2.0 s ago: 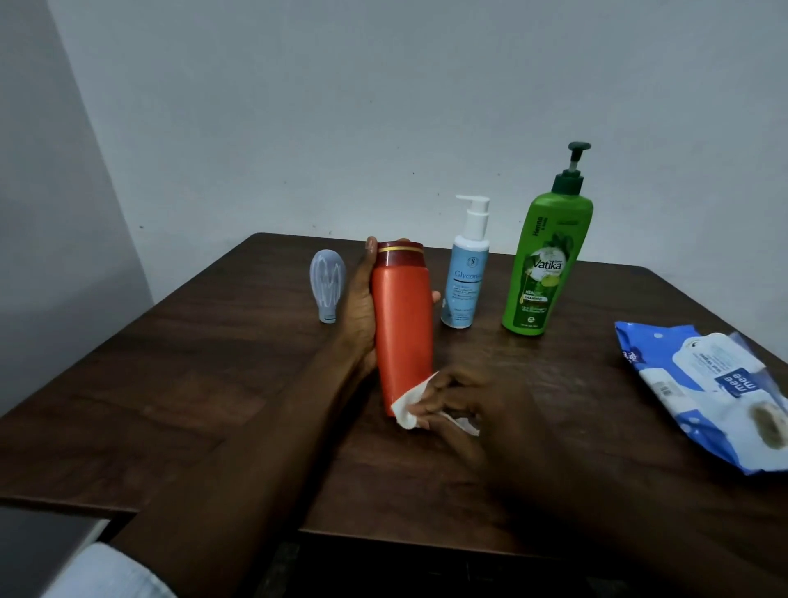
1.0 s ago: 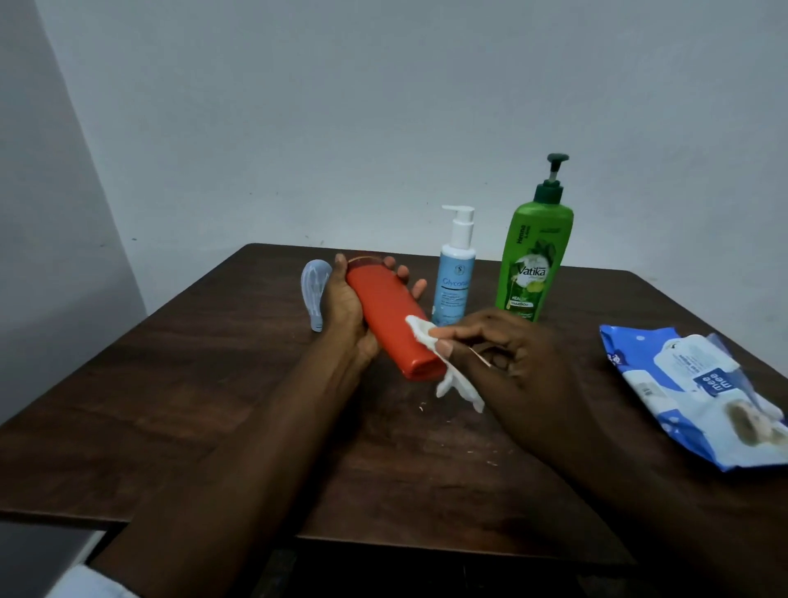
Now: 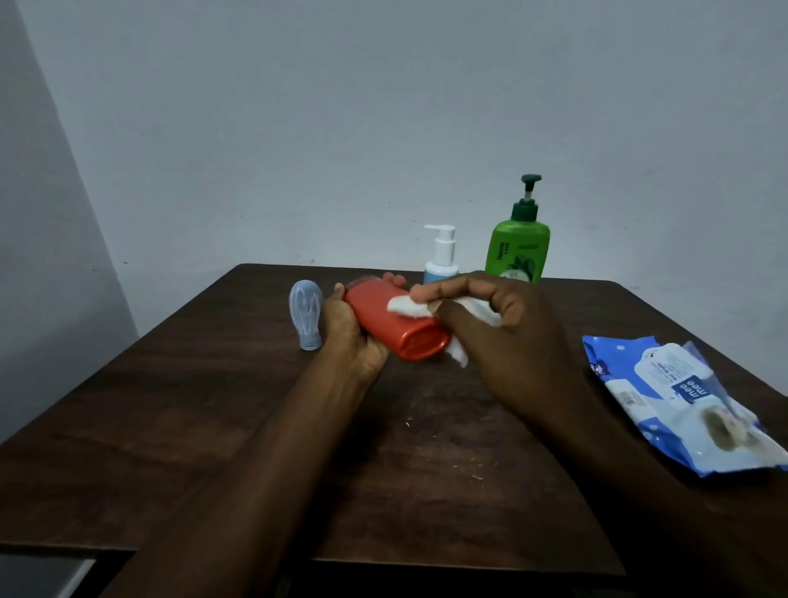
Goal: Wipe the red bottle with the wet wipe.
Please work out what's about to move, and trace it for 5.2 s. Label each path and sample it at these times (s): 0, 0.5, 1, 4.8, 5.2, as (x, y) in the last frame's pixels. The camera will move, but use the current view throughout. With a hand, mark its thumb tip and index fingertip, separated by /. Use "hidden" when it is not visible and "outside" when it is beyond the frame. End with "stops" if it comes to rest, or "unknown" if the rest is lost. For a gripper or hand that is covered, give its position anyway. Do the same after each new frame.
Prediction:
red shampoo bottle: (394, 318) (395, 316) (396, 326) (427, 339) (425, 343)
white wet wipe: (437, 314) (426, 361) (458, 356) (451, 319) (432, 263)
left hand: (351, 275)/(393, 280) (350, 274)/(400, 278) (345, 289)/(391, 286) (391, 241)/(456, 258) (399, 245)/(433, 258)
right hand: (431, 301)/(414, 293) (450, 360)/(439, 353) (464, 345)/(467, 321) (457, 333)/(456, 316) (441, 269)/(437, 255)

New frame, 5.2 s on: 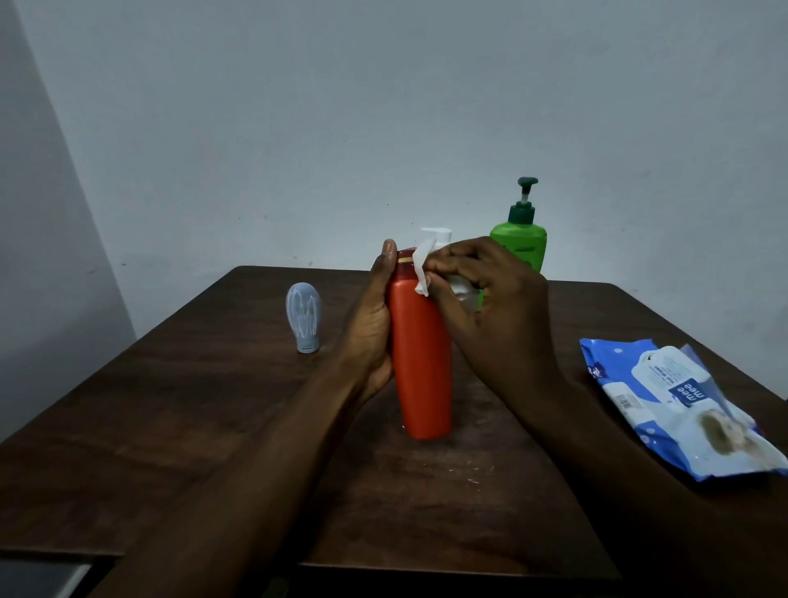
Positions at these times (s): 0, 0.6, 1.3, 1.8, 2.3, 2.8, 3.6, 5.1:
red shampoo bottle: (421, 345) (423, 356) (427, 360) (423, 370) (428, 366) (428, 367) (430, 366) (429, 380)
white wet wipe: (427, 265) (438, 277) (462, 291) (418, 296) (454, 281) (384, 299) (405, 283) (438, 286)
left hand: (395, 247)/(429, 260) (398, 254)/(441, 271) (435, 300)/(438, 275) (431, 350)/(439, 306) (422, 359)/(426, 314) (415, 361)/(419, 315) (422, 351)/(426, 311) (412, 325)/(428, 318)
right hand: (436, 271)/(432, 257) (451, 279)/(444, 266) (465, 299)/(465, 295) (429, 313)/(426, 295) (469, 288)/(455, 274) (406, 283)/(390, 283) (409, 277)/(399, 276) (452, 305)/(451, 283)

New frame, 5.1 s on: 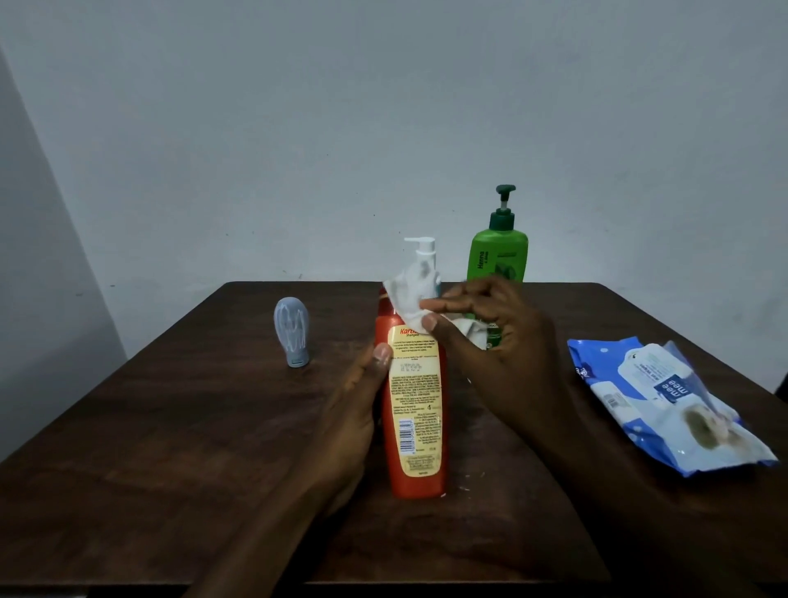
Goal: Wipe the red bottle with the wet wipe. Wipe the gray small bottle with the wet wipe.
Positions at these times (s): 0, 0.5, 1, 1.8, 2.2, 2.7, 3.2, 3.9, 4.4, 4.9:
red shampoo bottle: (414, 392) (408, 384) (403, 377) (381, 357) (385, 356) (382, 353) (372, 319) (356, 306) stops
white wet wipe: (419, 298) (414, 355) (409, 417) (402, 395) (420, 426) (413, 357) (414, 404) (422, 390) stops

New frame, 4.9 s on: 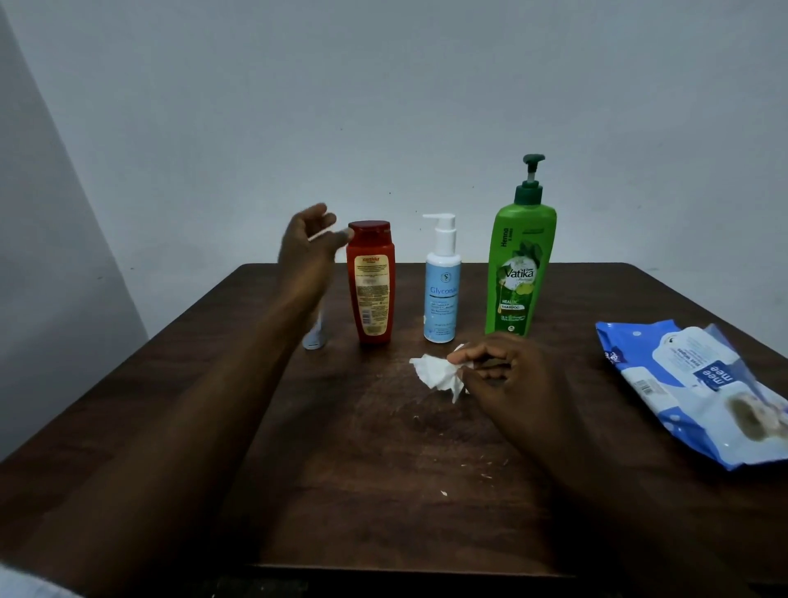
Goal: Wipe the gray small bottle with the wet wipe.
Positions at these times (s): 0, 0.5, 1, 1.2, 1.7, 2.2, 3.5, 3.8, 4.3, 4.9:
white wet wipe: (440, 374) (436, 377) (438, 377) (437, 377) (456, 303) (428, 325) (446, 343) (455, 296) (442, 318) (461, 266)
small gray squeeze bottle: (314, 328) (303, 310) (309, 308) (326, 295) (432, 337) (440, 334) (443, 334) (438, 333) (430, 324) (449, 320)
left hand: (345, 232)/(324, 206) (327, 342)/(293, 312) (332, 336)/(309, 313) (354, 325)/(330, 301) (447, 369)/(426, 346) (454, 370)/(431, 347) (458, 376)/(430, 348) (455, 368)/(427, 342) (446, 355)/(448, 343) (450, 354)/(460, 343)
right hand: (463, 371)/(452, 357) (459, 375)/(448, 361) (458, 378)/(448, 361) (462, 375)/(449, 359) (480, 300)/(467, 274) (461, 345)/(440, 321) (458, 349)/(456, 336) (467, 291)/(467, 278) (462, 334)/(457, 308) (474, 266)/(459, 252)

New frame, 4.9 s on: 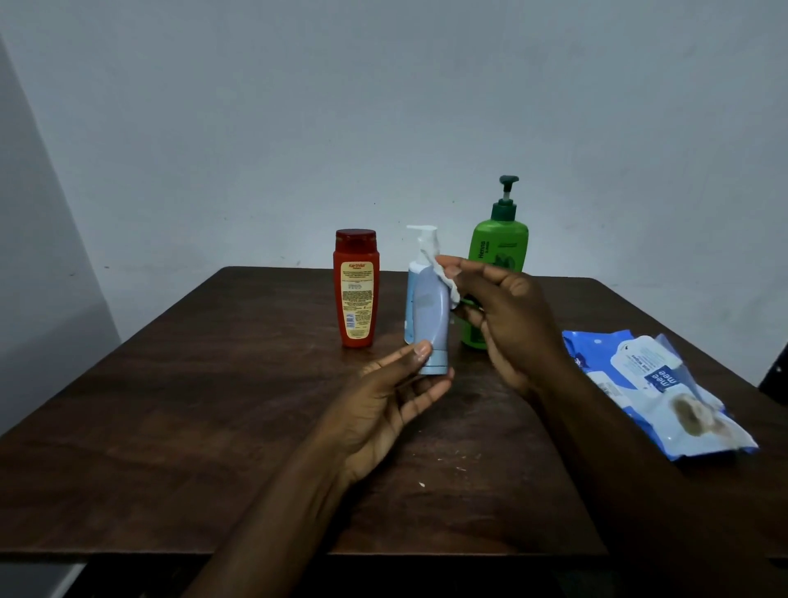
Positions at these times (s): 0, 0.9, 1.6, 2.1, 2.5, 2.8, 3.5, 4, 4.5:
white wet wipe: (441, 274) (405, 293) (434, 280) (423, 322) (402, 277) (422, 321) (464, 314) (477, 301) (496, 308)
small gray squeeze bottle: (431, 319) (417, 310) (407, 302) (422, 303) (422, 315) (419, 309) (428, 339) (437, 334) (453, 317)
left hand: (429, 353)/(438, 344) (403, 333)/(443, 324) (398, 326)/(438, 315) (411, 327)/(444, 314) (421, 335)/(435, 317) (436, 356)/(414, 325) (443, 364)/(410, 336) (444, 365)/(411, 332) (448, 363)/(431, 330)
right hand: (452, 275)/(439, 261) (443, 298)/(422, 284) (439, 308)/(439, 285) (453, 323)/(439, 313) (429, 301)/(421, 276) (449, 348)/(440, 320) (445, 286)/(444, 287) (473, 258)/(464, 283) (472, 290)/(455, 276)

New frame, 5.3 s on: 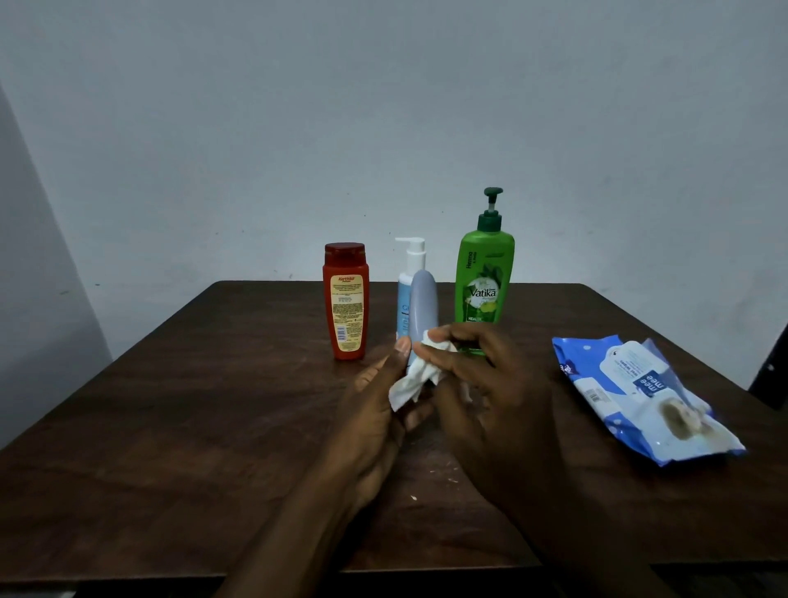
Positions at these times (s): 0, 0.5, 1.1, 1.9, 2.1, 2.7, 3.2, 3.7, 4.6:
white wet wipe: (419, 372) (436, 365) (447, 328) (460, 354) (464, 357) (466, 341) (466, 342) (468, 366) (460, 367)
small gray squeeze bottle: (422, 317) (426, 307) (415, 308) (423, 310) (418, 320) (401, 352) (408, 363) (403, 358) (401, 328)
left hand: (417, 346)/(435, 362) (423, 355)/(449, 346) (419, 348)/(424, 320) (421, 342)/(436, 325) (422, 343)/(432, 330) (435, 356)/(419, 333) (434, 362)/(425, 343) (446, 366)/(412, 337) (422, 358)/(408, 324)
right hand: (446, 366)/(428, 336) (449, 356)/(448, 328) (461, 334)/(452, 308) (464, 358)/(464, 333) (466, 358)/(453, 334) (469, 345)/(473, 312) (471, 344)/(465, 318) (470, 366)/(464, 342) (457, 343)/(437, 339)

